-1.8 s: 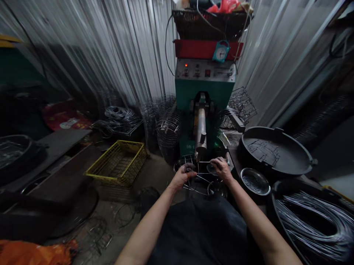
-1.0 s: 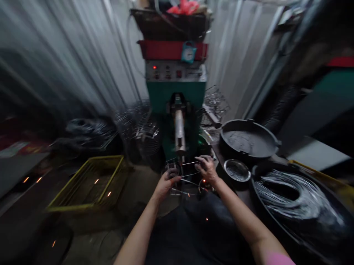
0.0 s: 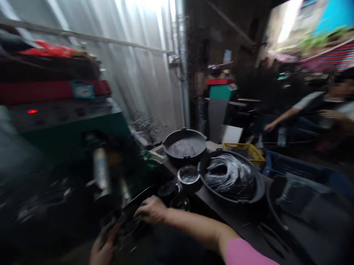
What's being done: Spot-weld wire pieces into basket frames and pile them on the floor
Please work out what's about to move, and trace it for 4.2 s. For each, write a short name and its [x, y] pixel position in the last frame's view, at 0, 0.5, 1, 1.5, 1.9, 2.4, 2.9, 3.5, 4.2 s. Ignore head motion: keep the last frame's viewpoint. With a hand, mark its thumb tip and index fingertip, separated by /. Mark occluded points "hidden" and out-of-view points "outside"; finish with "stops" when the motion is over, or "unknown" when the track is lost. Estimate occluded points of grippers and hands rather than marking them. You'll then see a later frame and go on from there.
curved wire basket frame: [122, 225] [127, 221] [127, 218] [127, 215] [128, 218] [128, 217] [126, 214] stops
left hand: [121, 225]/[120, 220] [111, 221]/[114, 220] [111, 218]/[115, 217] [111, 217]/[114, 216] [117, 223]/[118, 222] [114, 222]/[115, 221] [112, 216]/[114, 215] [112, 212]/[113, 212] [110, 209]/[114, 210]
right hand: [138, 219]/[138, 214] [138, 204]/[136, 205] [138, 201]/[136, 202] [136, 199]/[136, 200] [140, 205]/[139, 206] [138, 201]/[137, 202] [136, 197]/[135, 199] [135, 194]/[134, 196] [135, 194]/[134, 196]

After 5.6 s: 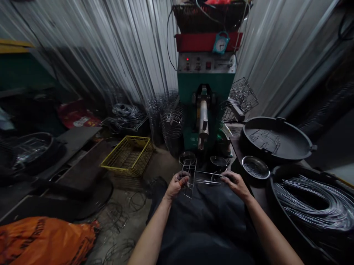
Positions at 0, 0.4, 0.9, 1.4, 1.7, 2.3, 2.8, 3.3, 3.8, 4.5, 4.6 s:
curved wire basket frame: [201, 178] [198, 183] [201, 184] [199, 185] [199, 178] [203, 189] [202, 189] [199, 168] [201, 158] [203, 155] [203, 155]
left hand: [189, 177]/[189, 176] [186, 185]/[186, 182] [190, 183]/[190, 181] [189, 183]/[187, 180] [177, 179]/[177, 179] [179, 185]/[182, 182] [188, 186]/[187, 182] [191, 166]/[192, 165] [195, 156]/[195, 158] [196, 154]/[197, 155] [196, 154]/[197, 155]
right hand: [222, 177]/[220, 177] [221, 180]/[219, 181] [224, 177]/[224, 172] [221, 180]/[220, 178] [227, 182]/[224, 182] [233, 189]/[228, 186] [235, 174]/[228, 169] [214, 159]/[214, 161] [215, 149]/[217, 151] [215, 146]/[217, 149] [215, 146]/[217, 149]

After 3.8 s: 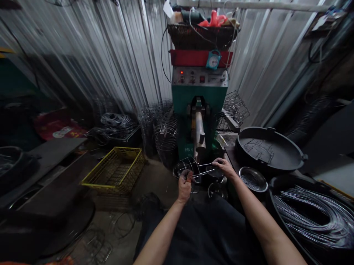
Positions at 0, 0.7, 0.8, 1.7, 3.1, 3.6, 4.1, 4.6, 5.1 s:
curved wire basket frame: [198, 173] [199, 170] [200, 170] [201, 185] [204, 206] [204, 205] [202, 204] [199, 192] [199, 188]
left hand: [192, 172]/[192, 173] [193, 169]/[193, 170] [193, 169]/[193, 170] [178, 177]/[180, 179] [203, 225]/[200, 215] [213, 238]/[205, 215] [205, 210]/[202, 203] [206, 198]/[204, 195] [200, 191]/[197, 189]
right hand: [212, 163]/[214, 165] [212, 159]/[214, 162] [212, 159]/[214, 162] [226, 175]/[226, 178] [218, 187]/[219, 187] [216, 189]/[218, 189] [213, 183]/[215, 184] [214, 177]/[216, 179] [210, 174]/[212, 175]

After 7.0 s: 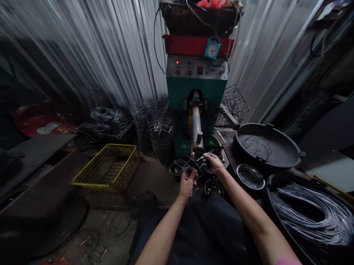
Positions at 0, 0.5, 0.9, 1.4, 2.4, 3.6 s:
left hand: [196, 170]/[194, 169] [196, 170]/[193, 169] [196, 170]/[193, 169] [196, 170]/[193, 169] [194, 170]/[191, 169] [192, 164]/[190, 165]
right hand: [203, 154]/[204, 155] [203, 156]/[204, 156] [204, 156]/[205, 155] [203, 156]/[204, 156] [202, 154]/[202, 153] [198, 151]/[198, 151]

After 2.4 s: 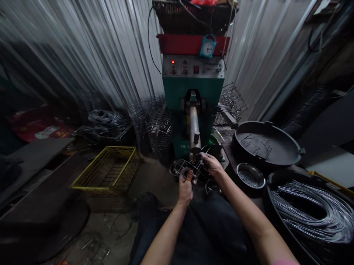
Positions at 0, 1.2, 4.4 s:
curved wire basket frame: [191, 169] [189, 166] [199, 199]
left hand: [192, 171]/[190, 170] [190, 165]/[188, 166] [195, 201]/[194, 192]
right hand: [201, 155]/[201, 154] [196, 152]/[197, 151] [218, 201]/[212, 193]

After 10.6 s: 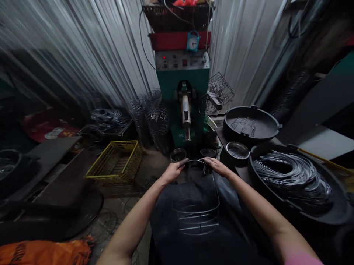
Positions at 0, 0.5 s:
open U-shaped wire frame: [196, 200] [189, 195]
left hand: [185, 166]/[188, 159] [177, 167]/[180, 162]
right hand: [204, 158]/[198, 160] [195, 163]/[193, 165]

